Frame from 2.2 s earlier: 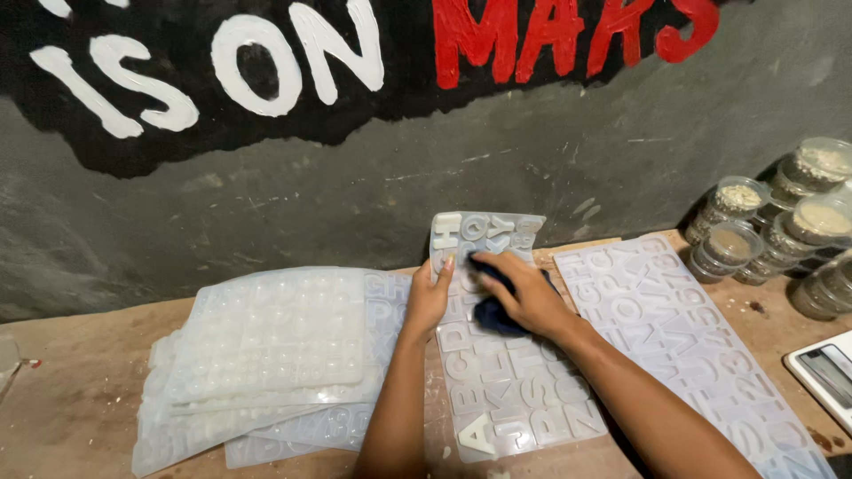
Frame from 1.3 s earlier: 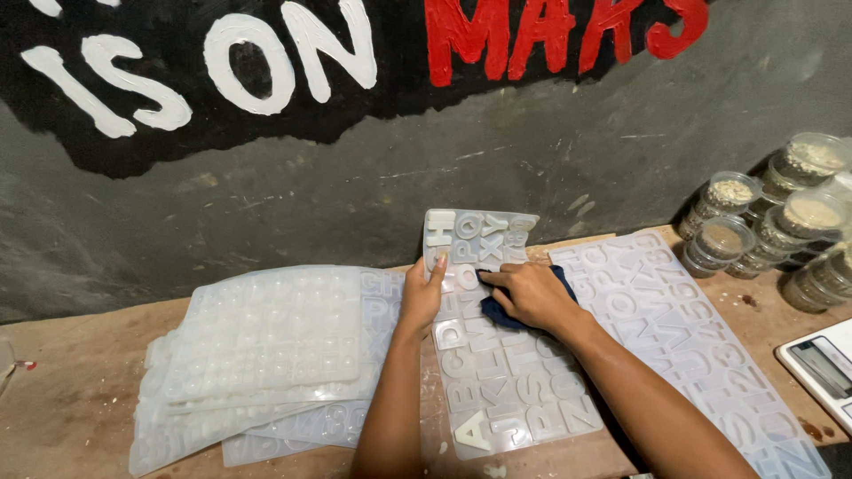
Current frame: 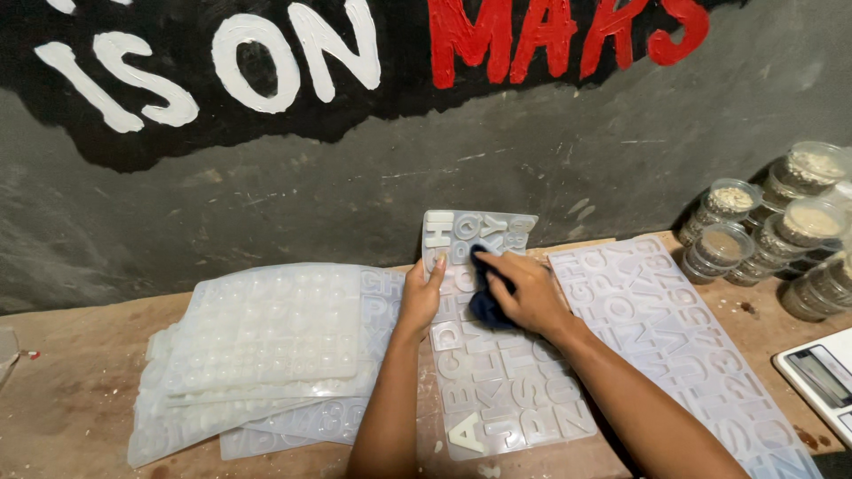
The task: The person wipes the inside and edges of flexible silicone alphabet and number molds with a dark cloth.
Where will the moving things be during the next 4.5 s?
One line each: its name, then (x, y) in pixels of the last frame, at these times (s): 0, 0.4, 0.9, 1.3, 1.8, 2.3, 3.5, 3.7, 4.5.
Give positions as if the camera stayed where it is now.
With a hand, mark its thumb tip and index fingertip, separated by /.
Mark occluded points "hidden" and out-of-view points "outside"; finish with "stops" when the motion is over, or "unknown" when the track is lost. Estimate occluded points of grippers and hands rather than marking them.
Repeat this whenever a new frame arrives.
dark navy cloth: (494, 297) (505, 310) (495, 302) (497, 303) (502, 308) (498, 305) (502, 308) stops
right hand: (487, 276)/(474, 258) (472, 294)/(471, 292) (480, 277)/(475, 266) (474, 290)/(464, 268) (474, 289)/(474, 284) (472, 293)/(466, 278) (472, 292)/(470, 284) (473, 291)/(475, 289) (476, 289)/(482, 291)

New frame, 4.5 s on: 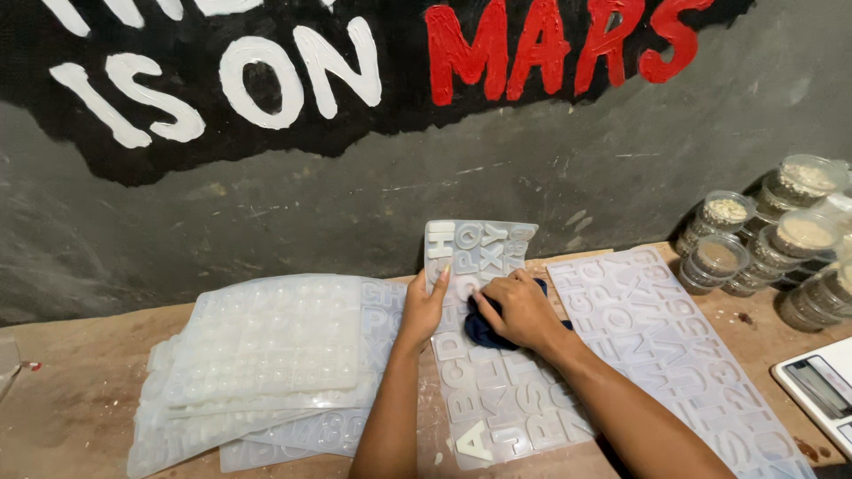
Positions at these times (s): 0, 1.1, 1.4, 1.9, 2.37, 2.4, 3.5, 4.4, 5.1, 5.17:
translucent silicone alphabet mold with white-filled letters: (498, 345) (497, 333) stops
left hand: (446, 267)/(451, 262) (463, 294)/(455, 267) (463, 289)/(455, 268) (459, 284)/(454, 268) (459, 283)/(454, 268) (458, 283)/(453, 268) (458, 281)/(452, 266) (445, 276)/(447, 263) stops
right hand: (476, 299)/(481, 301) (476, 300)/(474, 272) (479, 297)/(476, 281) (467, 304)/(462, 293) (482, 298)/(481, 292) (483, 297)/(482, 291) (478, 288)/(473, 275) (495, 280)/(495, 276) (493, 299)/(488, 292) (494, 297)/(490, 291)

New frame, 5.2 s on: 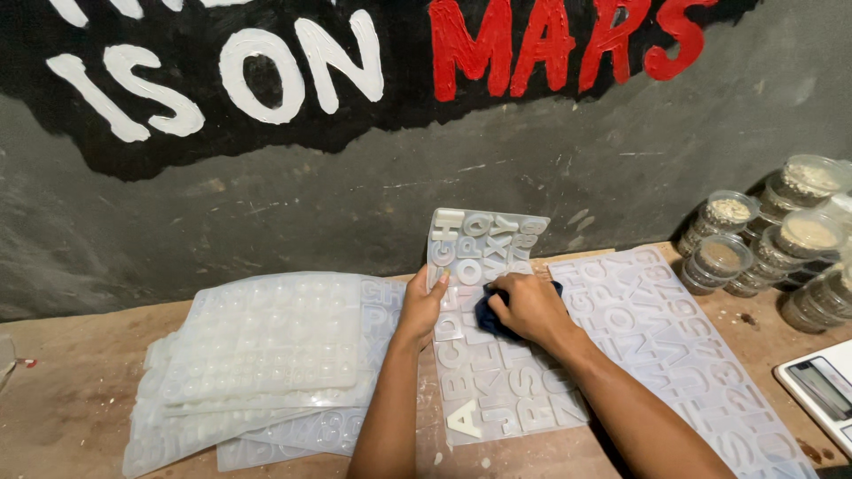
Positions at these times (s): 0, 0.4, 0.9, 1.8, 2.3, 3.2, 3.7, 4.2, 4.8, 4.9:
right hand: (496, 295)/(491, 289) (474, 303)/(462, 285) (480, 312)/(475, 307) (489, 301)/(482, 291) (490, 304)/(480, 289) (476, 306)/(466, 268) (477, 310)/(461, 302) (476, 304)/(456, 297) (489, 297)/(483, 292) (492, 294)/(484, 288)

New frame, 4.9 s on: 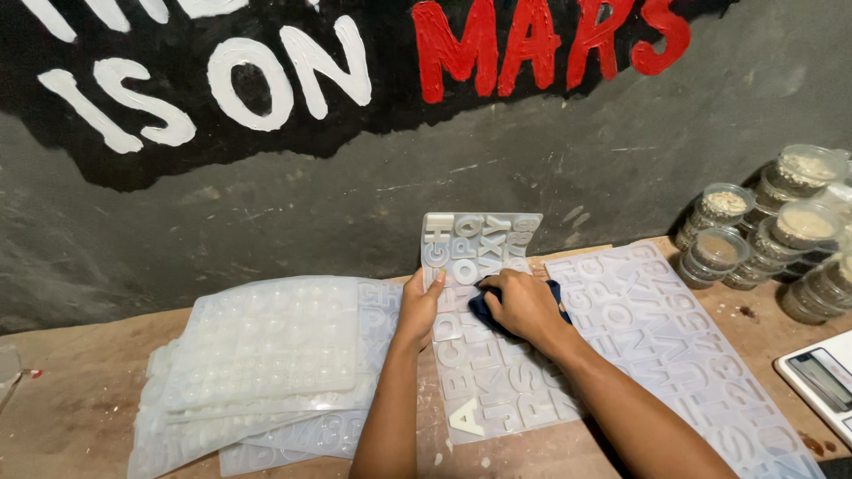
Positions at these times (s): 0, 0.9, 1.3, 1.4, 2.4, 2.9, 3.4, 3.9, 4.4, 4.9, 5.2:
dark navy cloth: (507, 307) (505, 304) (505, 309) (505, 309) (529, 275) (515, 322) (506, 325) (492, 316) (507, 306) (514, 313) (509, 331)
left hand: (443, 270)/(445, 262) (444, 272)/(446, 261) (442, 272)/(444, 260) (443, 271)/(445, 260) (459, 282)/(453, 273) (451, 278)/(454, 269) (448, 278)/(452, 269) (449, 275)/(451, 265) (447, 274)/(448, 264) (450, 274)/(449, 262) (471, 298)/(471, 281)
right hand: (490, 294)/(483, 288) (490, 287)/(487, 286) (462, 316)/(456, 294) (461, 319)/(456, 302) (525, 240)/(518, 234) (480, 317)/(487, 311) (489, 306)/(475, 304) (474, 297)/(459, 282) (495, 290)/(497, 289) (502, 272)/(487, 259) (496, 315)/(482, 299)

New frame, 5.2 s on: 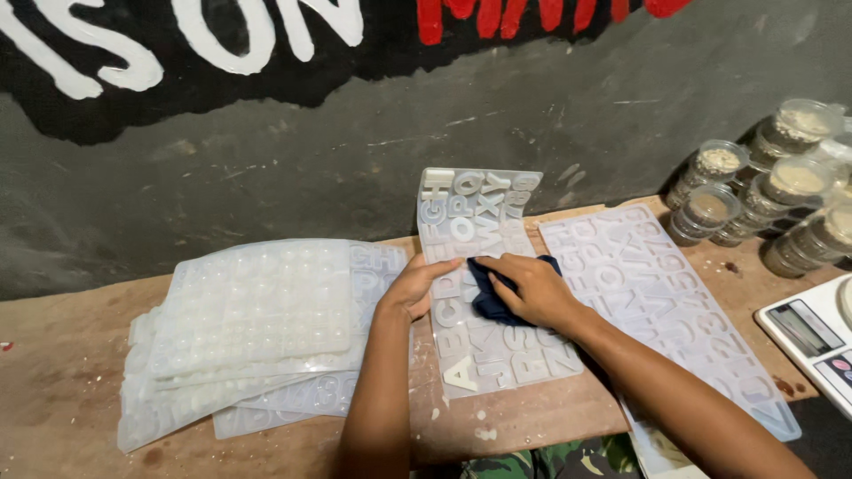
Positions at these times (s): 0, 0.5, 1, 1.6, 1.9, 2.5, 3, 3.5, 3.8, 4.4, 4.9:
dark navy cloth: (505, 293) (502, 283) (496, 285) (500, 282) (494, 273) (499, 291) (504, 278) (506, 288) (518, 268) (498, 296) (502, 299)
left hand: (465, 261)/(465, 244) (449, 246)/(456, 243) (451, 246)/(455, 246) stops
right hand: (491, 277)/(477, 262) (497, 262)/(479, 244) (472, 283)/(461, 273) (493, 266)/(489, 263) (499, 253)/(489, 228) (479, 272)/(478, 272) (501, 256)/(497, 234) (487, 276)/(487, 266) (516, 247)/(511, 231) (464, 292)/(457, 277) (469, 304)/(477, 302)

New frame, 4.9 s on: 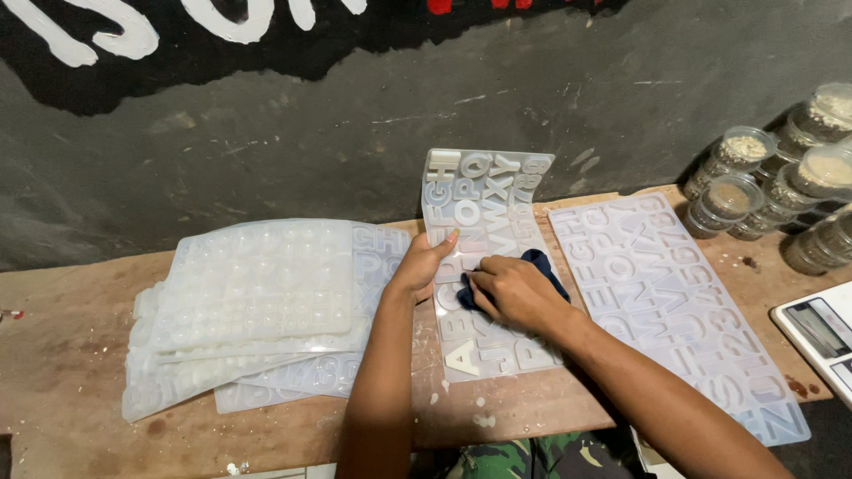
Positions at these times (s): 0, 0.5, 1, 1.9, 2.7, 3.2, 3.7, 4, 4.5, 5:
dark navy cloth: (506, 285) (497, 285) (511, 270) (502, 285) (506, 271) (523, 252) (508, 280) (505, 282) stops
right hand: (471, 289)/(480, 287) (480, 268)/(490, 277) (485, 267)/(488, 258) (492, 262)/(483, 264) (491, 261)/(490, 256) (532, 229)/(531, 209) (484, 284)/(487, 279) (485, 277)/(489, 272) (488, 276)/(494, 271) (467, 287)/(465, 270)

